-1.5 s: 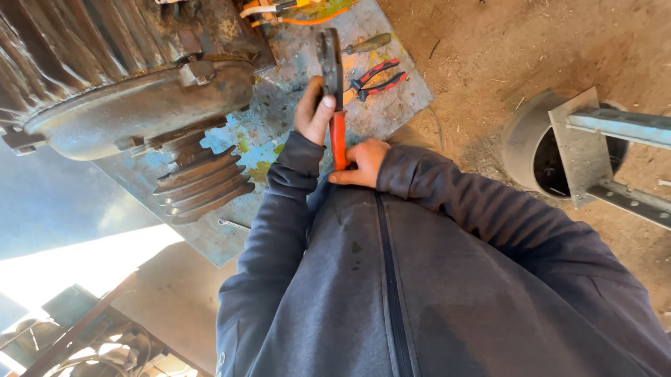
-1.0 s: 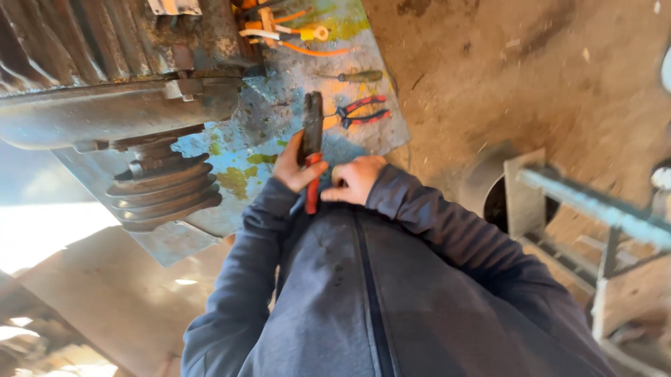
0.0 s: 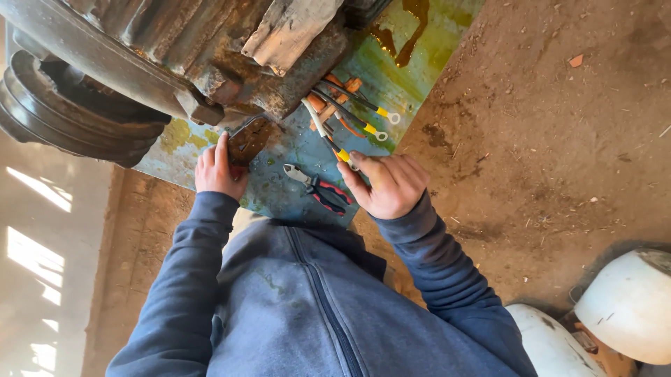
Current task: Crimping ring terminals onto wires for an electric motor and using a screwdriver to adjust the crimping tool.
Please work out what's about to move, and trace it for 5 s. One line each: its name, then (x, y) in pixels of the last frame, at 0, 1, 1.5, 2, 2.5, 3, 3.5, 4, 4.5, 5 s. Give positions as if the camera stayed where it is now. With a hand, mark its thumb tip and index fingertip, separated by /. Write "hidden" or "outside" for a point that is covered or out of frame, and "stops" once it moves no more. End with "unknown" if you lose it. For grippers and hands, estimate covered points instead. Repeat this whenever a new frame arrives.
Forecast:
red-handled crimping tool: (245, 147) (236, 144) (234, 141) (244, 130) (237, 111) (304, 149) (329, 104) (321, 80) (321, 86) (326, 86)
black wire with yellow ring terminal: (353, 118) (353, 118) (353, 118) (353, 118) (353, 118) (353, 118) (353, 118) (353, 118) outside (321, 3)
left hand: (245, 173)/(224, 132) (233, 172)/(205, 141) (227, 170)/(203, 142) (239, 172)/(212, 141) (225, 154)/(233, 125) (263, 150)/(279, 152) (294, 88)/(319, 92) (284, 83)/(304, 66) (286, 31)/outside (293, 56)/(293, 36)
right hand: (342, 163)/(356, 156) (395, 205)/(402, 193) (399, 207)/(400, 199) (394, 219)/(392, 213) (256, 207)/(263, 196) (233, 175)/(252, 169) (274, 137)/(289, 159) (279, 111)/(295, 132) (287, 112)/(302, 121) (287, 119)/(302, 134)

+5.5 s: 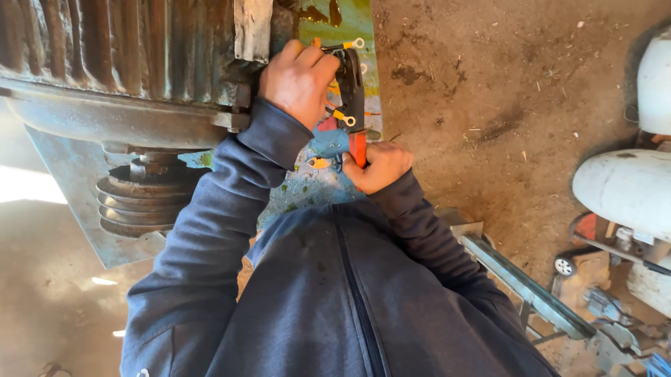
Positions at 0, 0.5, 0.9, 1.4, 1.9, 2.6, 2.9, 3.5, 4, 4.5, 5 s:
black wire with yellow ring terminal: (333, 67) (322, 59) stops
left hand: (322, 77)/(328, 69) (332, 114)/(335, 92) (346, 145)/(326, 104) (352, 154)/(334, 104) (352, 154)/(337, 116) (352, 150)/(340, 113) (355, 151)/(343, 112) (345, 148)/(342, 110) (345, 132)/(349, 109) (347, 138)/(350, 109) (356, 149)/(350, 115)
right hand: (345, 156)/(358, 158) (341, 154)/(355, 156) (340, 149)/(356, 157) (343, 151)/(359, 157) (342, 153)/(357, 157) (341, 153)/(356, 157) (344, 153)/(355, 156) (340, 152)/(354, 158) (336, 150)/(343, 164) (335, 151)/(346, 162) (334, 152)/(346, 160)

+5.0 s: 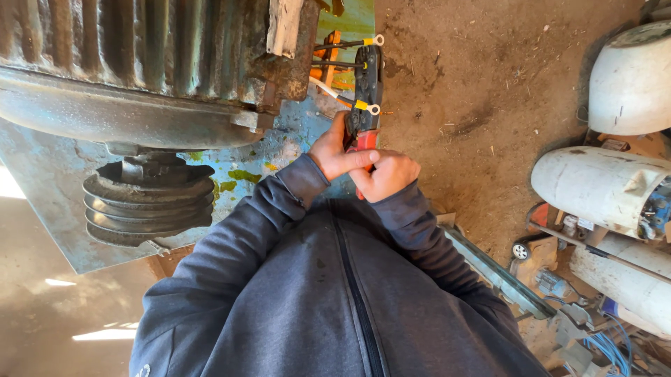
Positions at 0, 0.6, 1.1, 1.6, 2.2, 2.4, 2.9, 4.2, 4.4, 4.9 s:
red-handled crimping tool: (365, 121) (371, 125) (370, 128) (360, 127) (350, 119) (353, 121) (359, 111) (393, 173) (387, 172) (401, 156)
left hand: (375, 158)/(363, 120) (379, 156)/(365, 132) (379, 160)/(369, 134) (371, 174)/(370, 134) (361, 161)/(360, 144) (365, 160)/(364, 141) (337, 127)/(355, 122) (404, 190)/(393, 148) (402, 192)/(384, 150) (399, 158)/(398, 135)
right hand: (353, 160)/(364, 168) (360, 168)/(371, 163) (353, 190)/(344, 173) (345, 182)/(357, 144) (348, 161)/(355, 139) (351, 163)/(360, 138) (360, 169)/(373, 171) (390, 211)/(385, 155) (380, 206)/(370, 160) (396, 193)/(373, 186)

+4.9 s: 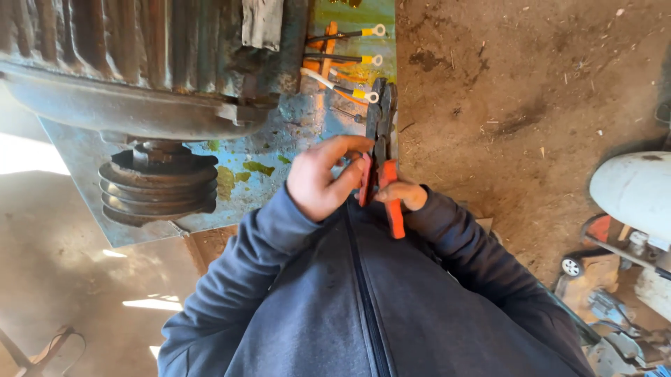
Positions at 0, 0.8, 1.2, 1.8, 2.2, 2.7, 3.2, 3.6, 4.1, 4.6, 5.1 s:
red-handled crimping tool: (381, 155) (364, 125) (367, 126) (370, 126) (370, 127) (367, 128) (365, 131) (363, 132) (358, 126) (356, 118) (349, 110)
black wire with yellow ring terminal: (344, 58) (351, 50) (353, 49) (357, 48) (361, 47) (362, 50) (340, 39) stops
left hand: (361, 157)/(365, 133) (341, 57)/(344, 55) (346, 56)/(350, 50) (348, 55)/(348, 52) (347, 56)/(348, 53) (349, 60)/(354, 53) (347, 156)/(331, 118) (371, 212)/(339, 140) (359, 208)/(338, 134) (340, 201)/(338, 119) (340, 197)/(327, 116)
right hand: (381, 194)/(362, 184) (368, 164)/(343, 129) (371, 164)/(347, 133) (368, 165)/(351, 134) (368, 164)/(352, 126) (355, 160)/(350, 141) (353, 164)/(348, 136) (353, 164)/(347, 135) (343, 164)/(344, 140) (355, 182)/(343, 150) (328, 161)/(327, 148)

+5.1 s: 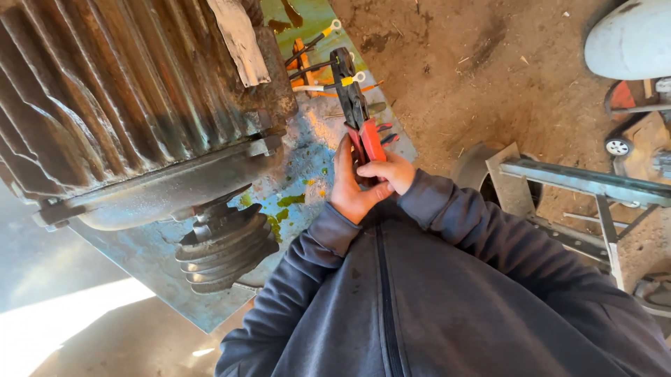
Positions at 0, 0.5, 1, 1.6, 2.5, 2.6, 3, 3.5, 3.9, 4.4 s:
red-handled crimping tool: (360, 119) (361, 122) (364, 118) (362, 123) (358, 123) (356, 121) (358, 115) (367, 105) (363, 105) (367, 92)
black wire with yellow ring terminal: (316, 67) (316, 67) (316, 67) (316, 67) (316, 67) (316, 67) (316, 67) (350, 49) (349, 52) (358, 50)
left hand: (393, 188)/(348, 131) (374, 162)/(368, 136) (379, 156)/(373, 143) (374, 159)/(367, 139) (353, 135)/(356, 129) (350, 135)/(354, 127) (358, 132)/(349, 104) (348, 57)/(351, 42) (352, 58)/(356, 50) (359, 55)/(365, 45)
right hand: (363, 169)/(355, 162) (364, 169)/(359, 162) (359, 160)/(360, 156) (359, 164)/(362, 155) (380, 169)/(370, 157) (376, 168)/(364, 154) (362, 159)/(358, 156) (382, 127)/(357, 126) (376, 124)/(359, 130) (374, 108)/(354, 122)

